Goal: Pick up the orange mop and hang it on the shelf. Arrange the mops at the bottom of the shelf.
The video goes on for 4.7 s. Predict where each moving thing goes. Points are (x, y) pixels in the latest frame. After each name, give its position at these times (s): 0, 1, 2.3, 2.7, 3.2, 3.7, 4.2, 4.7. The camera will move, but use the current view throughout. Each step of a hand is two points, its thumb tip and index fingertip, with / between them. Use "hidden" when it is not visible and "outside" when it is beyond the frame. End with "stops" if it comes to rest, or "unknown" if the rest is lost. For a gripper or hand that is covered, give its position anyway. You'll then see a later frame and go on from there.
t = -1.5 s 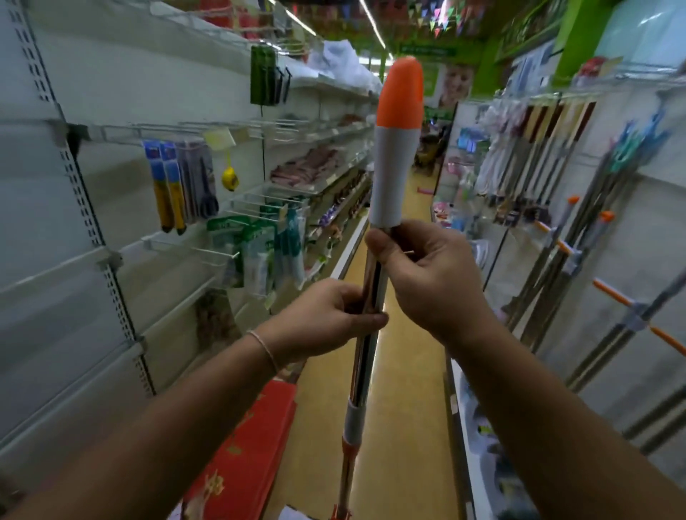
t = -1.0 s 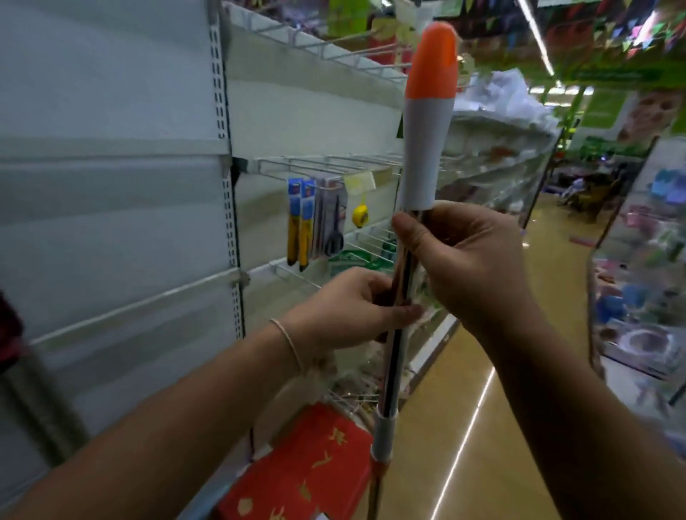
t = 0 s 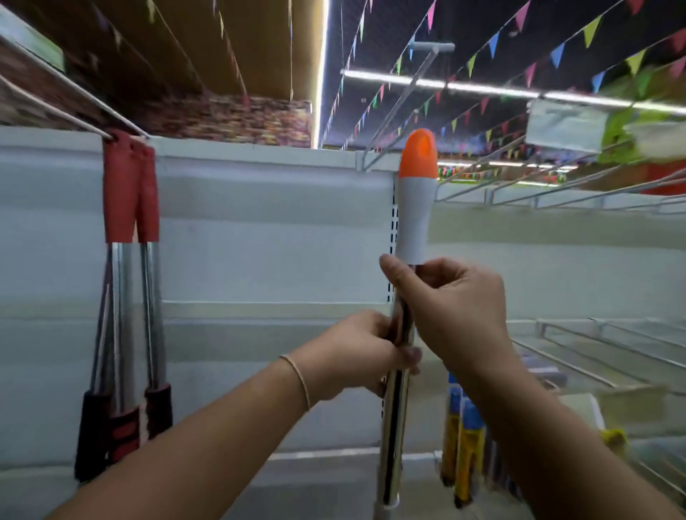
mop with orange-tipped grey handle: (390, 482) (414, 411) (380, 416) (377, 411) (371, 425) (343, 430) hidden hidden
left hand: (415, 353)/(416, 359) (424, 329)/(427, 335) (382, 297)/(384, 304) (378, 290)/(378, 298) (357, 315)/(357, 311) (127, 367)/(142, 333) unknown
right hand: (386, 257)/(402, 286) (393, 223)/(406, 256) (360, 230)/(368, 250) (355, 229)/(363, 249) (362, 267)/(370, 258) (201, 344)/(219, 303) outside unknown

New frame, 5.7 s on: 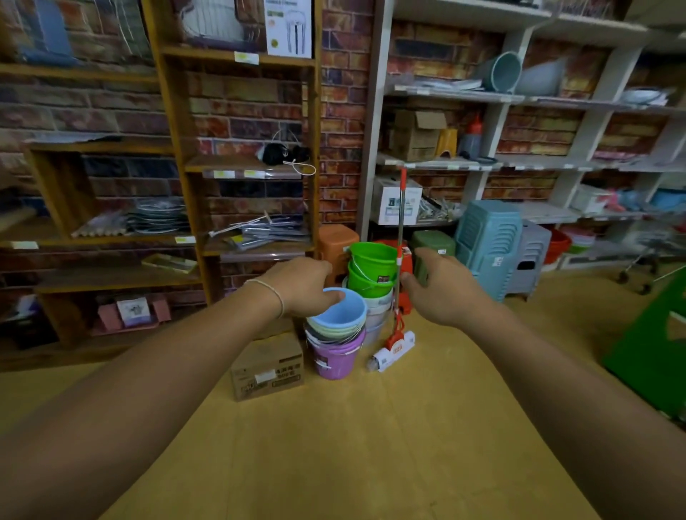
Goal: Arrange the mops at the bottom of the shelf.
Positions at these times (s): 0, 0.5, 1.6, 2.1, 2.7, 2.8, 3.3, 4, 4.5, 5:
mop with red-orange looped handle: (400, 257) (400, 257) (400, 257) (400, 257) (402, 251) (403, 254) (415, 264) (413, 266) (399, 295) (360, 342)
left hand: (346, 292)/(325, 282) (351, 227)/(347, 226) (404, 195)/(399, 193) (398, 195)/(396, 195) (408, 205)/(405, 209) (410, 208)/(408, 212) (428, 222)/(423, 230) (423, 222)/(419, 226) (409, 228)/(400, 243) (376, 250)/(378, 262)
right hand: (401, 273)/(420, 247) (402, 215)/(415, 205) (429, 183)/(433, 180) (411, 182)/(413, 182) (403, 180)/(403, 183) (404, 184)/(407, 188) (427, 197)/(425, 198) (424, 188)/(423, 191) (409, 194)/(407, 199) (385, 214)/(389, 215)

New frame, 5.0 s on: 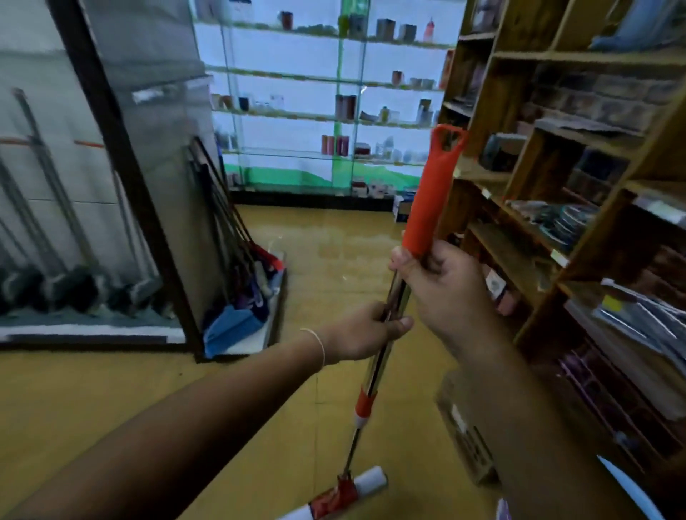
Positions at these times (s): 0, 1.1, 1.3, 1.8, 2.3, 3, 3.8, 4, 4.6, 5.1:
mop with red-orange looped handle: (366, 403) (129, 278) (86, 275) outside outside outside outside outside outside outside
left hand: (413, 320)/(400, 332) (102, 180)/(100, 201) (48, 180)/(48, 191) outside outside outside outside outside outside unknown
right hand: (395, 250)/(395, 255) (45, 123)/(53, 137) outside outside outside outside outside outside unknown

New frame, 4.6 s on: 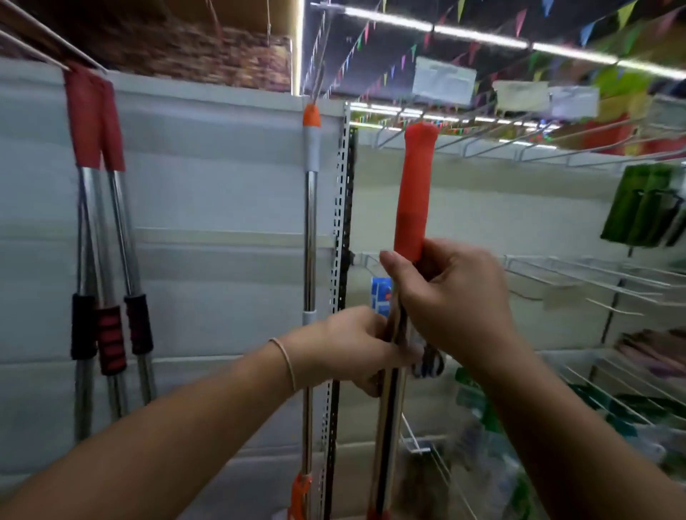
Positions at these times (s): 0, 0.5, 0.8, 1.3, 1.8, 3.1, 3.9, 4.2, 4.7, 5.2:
mop with red-orange looped handle: (381, 504) (329, 387) (309, 369) (315, 345) (323, 346) (330, 350) (336, 346) (334, 348) stops
left hand: (422, 347)/(411, 360) (358, 268)/(351, 280) (342, 231)/(335, 237) (339, 224)/(330, 238) (332, 210)/(321, 224) (325, 389)/(323, 377) (337, 517)/(333, 508) outside outside outside
right hand: (383, 251)/(402, 278) (326, 185)/(328, 204) (308, 145)/(310, 164) (312, 160)/(315, 177) (306, 165)/(308, 177) (323, 353)/(321, 357) (348, 497)/(347, 499) outside outside outside

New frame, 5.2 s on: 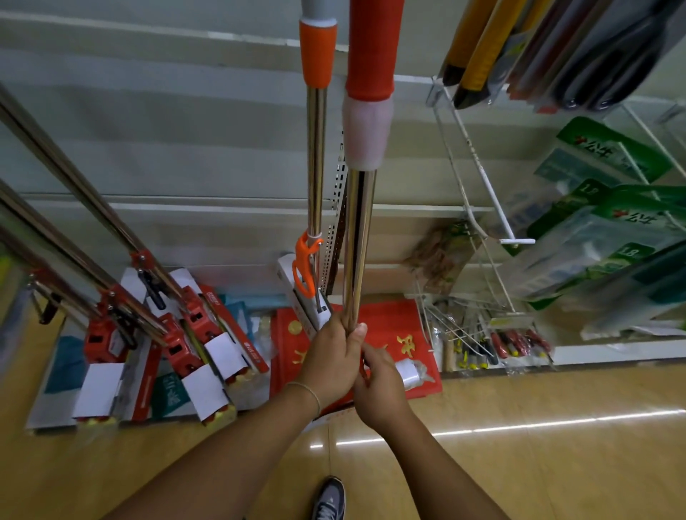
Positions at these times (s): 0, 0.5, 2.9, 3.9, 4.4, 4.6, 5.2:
mop with orange-tipped grey handle: (318, 16) (318, 16) (334, 22) outside stops
mop with red-orange looped handle: (372, 54) (378, 45) (389, 40) (384, 61) (338, 59) (319, 47) outside
left hand: (363, 320)/(361, 327) (358, 306)/(353, 316) (352, 294)/(347, 294) (373, 249)/(366, 256) (337, 229)/(329, 237) (318, 212)/(310, 213) (320, 108)/(297, 96)
right hand: (350, 364)/(349, 343) (343, 350)/(339, 338) (330, 230)/(331, 226) (347, 299)/(360, 297) (317, 276)/(324, 272) (306, 266)/(320, 256) (286, 167)/(313, 155)

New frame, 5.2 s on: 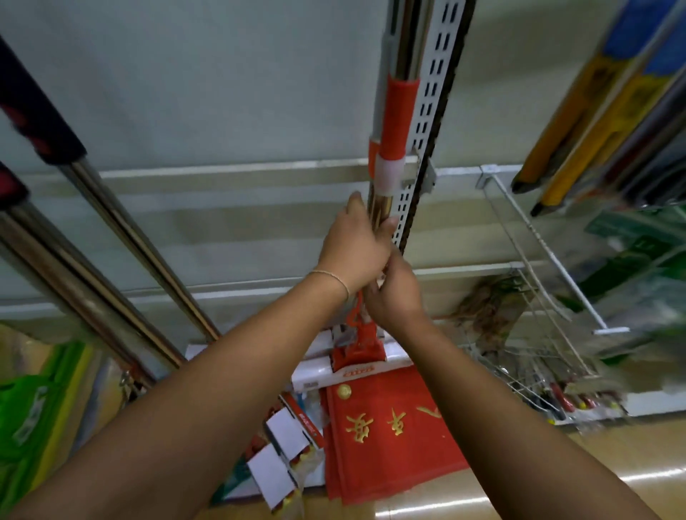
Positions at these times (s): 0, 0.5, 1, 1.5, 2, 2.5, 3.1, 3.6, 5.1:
mop with red-orange looped handle: (398, 120) (399, 112) (400, 71) (402, 93) (419, 102) (421, 106) (391, 114) stops
left hand: (394, 214)/(368, 202) (426, 108)/(397, 100) (427, 27)/(407, 39) (425, 59)/(392, 48) (429, 76)/(415, 73) (464, 70)/(417, 67) (408, 145)/(369, 129) (354, 163)/(327, 144) outside
right hand: (360, 261)/(377, 244) (380, 194)/(376, 187) (377, 183)/(370, 182) (370, 185)/(371, 187) (392, 191)/(397, 201) (375, 198)/(395, 200) (391, 171)/(413, 156) (366, 183)/(383, 163) (60, 218)/(115, 192)

